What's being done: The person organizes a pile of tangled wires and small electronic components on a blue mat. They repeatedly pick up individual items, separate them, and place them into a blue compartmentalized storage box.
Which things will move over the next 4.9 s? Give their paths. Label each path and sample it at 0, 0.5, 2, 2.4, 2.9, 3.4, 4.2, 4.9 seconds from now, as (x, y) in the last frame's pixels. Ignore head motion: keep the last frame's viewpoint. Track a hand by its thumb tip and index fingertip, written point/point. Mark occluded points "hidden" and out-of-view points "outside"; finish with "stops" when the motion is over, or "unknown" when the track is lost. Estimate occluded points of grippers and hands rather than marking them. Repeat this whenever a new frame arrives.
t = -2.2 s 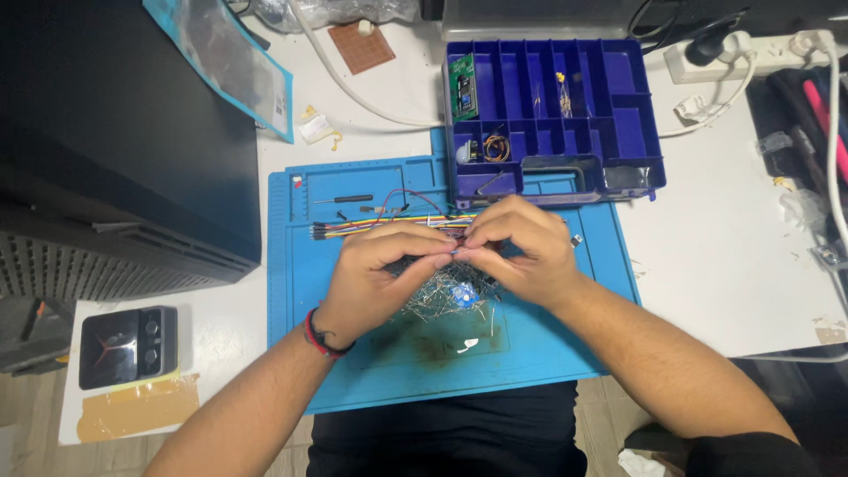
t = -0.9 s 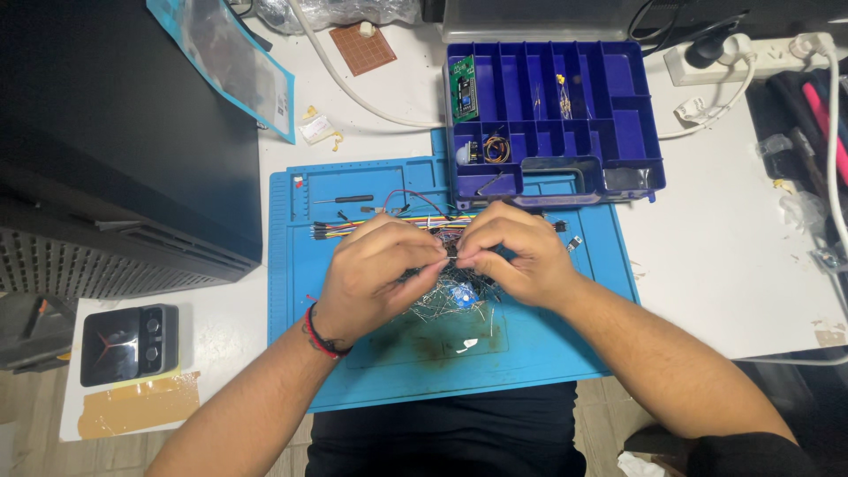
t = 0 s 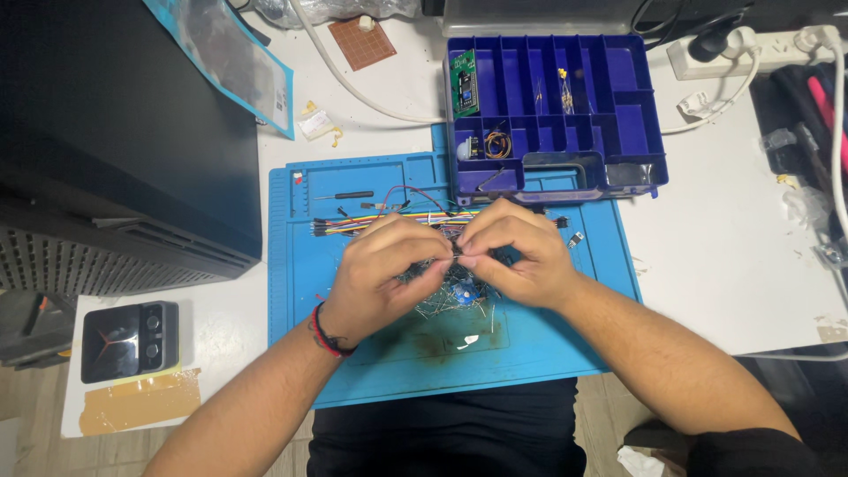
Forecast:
small wire-leaded component: (456, 257) (459, 253) (454, 249) (455, 239) (461, 238) hidden hidden hidden
left hand: (451, 258)/(455, 259) (447, 254)/(455, 251) (445, 252)/(454, 248) (450, 256)/(451, 245) (452, 256)/(452, 242) (435, 235)/(441, 237) (411, 220)/(426, 215) (385, 229)/(412, 224)
right hand: (457, 254)/(463, 254) (460, 253)/(466, 253) (453, 244)/(455, 247) (443, 272)/(442, 220) (444, 270)/(443, 212) (571, 133)/(606, 62) (500, 196)/(524, 204) (428, 270)/(440, 272)

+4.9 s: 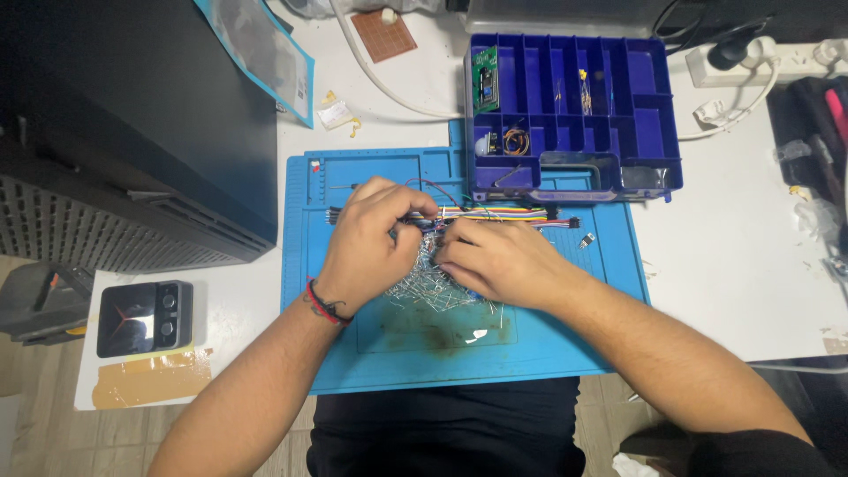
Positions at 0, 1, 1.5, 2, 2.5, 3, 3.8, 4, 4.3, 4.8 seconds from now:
left hand: (404, 219)/(431, 215) (458, 245)/(459, 229) (467, 247)/(464, 238) (468, 243)/(474, 232) (470, 247)/(474, 232) (464, 236)/(471, 232) (461, 240)/(465, 235) stops
right hand: (444, 262)/(455, 264) (470, 230)/(469, 231) (463, 240)/(467, 241) (474, 235)/(476, 224) (478, 235)/(480, 234) (485, 226)/(482, 235) (472, 240)/(476, 236) (471, 242)/(474, 240) (473, 238)/(475, 241) (477, 235)/(476, 241)

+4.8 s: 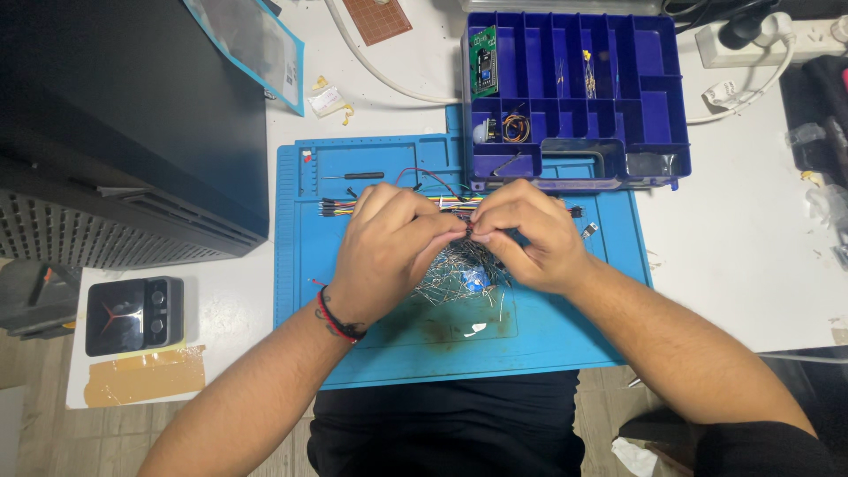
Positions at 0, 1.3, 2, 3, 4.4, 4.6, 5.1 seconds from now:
small wire-leaded component: (470, 231) (471, 230) (479, 247) (486, 244) (471, 235) stops
left hand: (458, 231)/(459, 226) (467, 236)/(472, 225) (469, 248)/(480, 241) (467, 246)/(477, 237) (466, 243)/(468, 233) (460, 239)/(462, 229) (463, 236)/(469, 234)
right hand: (473, 227)/(473, 233) (472, 226)/(475, 225) (473, 246)/(483, 248) (474, 242)/(486, 244) (475, 230)/(477, 235) stops

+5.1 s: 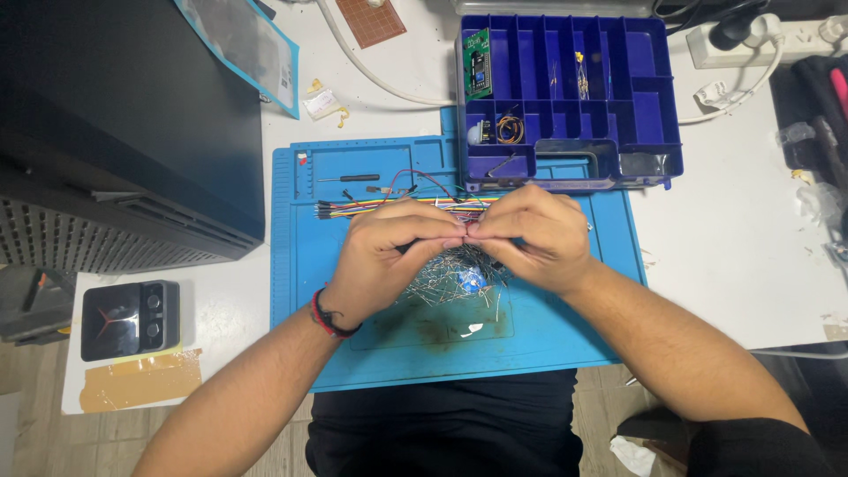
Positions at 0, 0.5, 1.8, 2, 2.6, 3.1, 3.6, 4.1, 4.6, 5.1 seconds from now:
small wire-leaded component: (466, 236) (468, 227) (463, 234) (462, 233) (623, 69) hidden hidden hidden hidden hidden
left hand: (459, 237)/(464, 235) (450, 231)/(455, 225) (447, 226)/(454, 229) (444, 227)/(453, 225) (441, 208)/(437, 191) (415, 195)/(424, 181) (427, 264)/(440, 233) (411, 256)/(413, 228) (437, 266)/(435, 237) (447, 247)/(456, 234)
right hand: (473, 230)/(474, 233) (482, 225)/(486, 230) (471, 233)/(472, 235) (469, 233)/(470, 234) (637, 77)/(636, 77) (644, 90)/(684, 23) (577, 155)/(614, 168) (464, 251)/(458, 238) (456, 254)/(467, 253) (466, 237)/(467, 238)

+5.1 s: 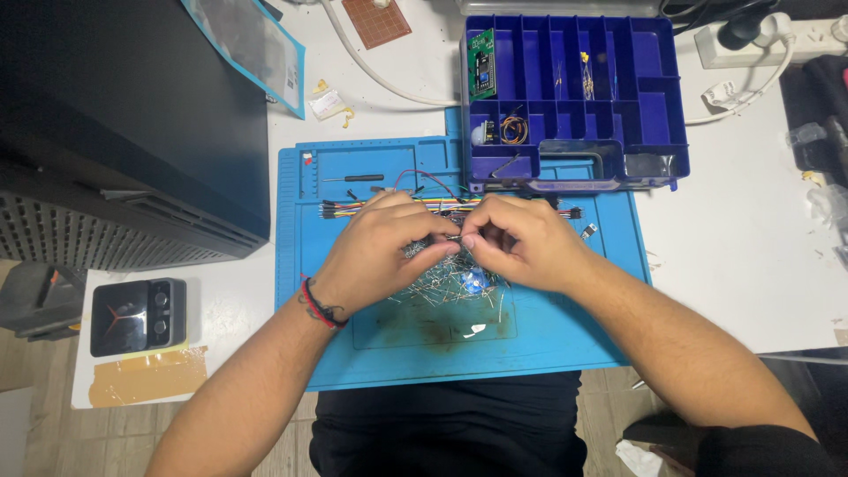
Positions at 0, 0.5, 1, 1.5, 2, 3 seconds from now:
small wire-leaded component: (458, 237) (460, 230) (464, 231) (464, 218) (460, 229) (461, 232)
left hand: (450, 247)/(459, 234) (449, 233)/(457, 228) (456, 235)/(461, 231) (445, 221)/(450, 219) (452, 233)/(459, 231) (453, 231)/(456, 233)
right hand: (469, 237)/(470, 237) (461, 235)/(469, 228) (471, 224)/(470, 228) (472, 222)/(474, 203) (465, 228)/(471, 229) (466, 227)/(463, 228)

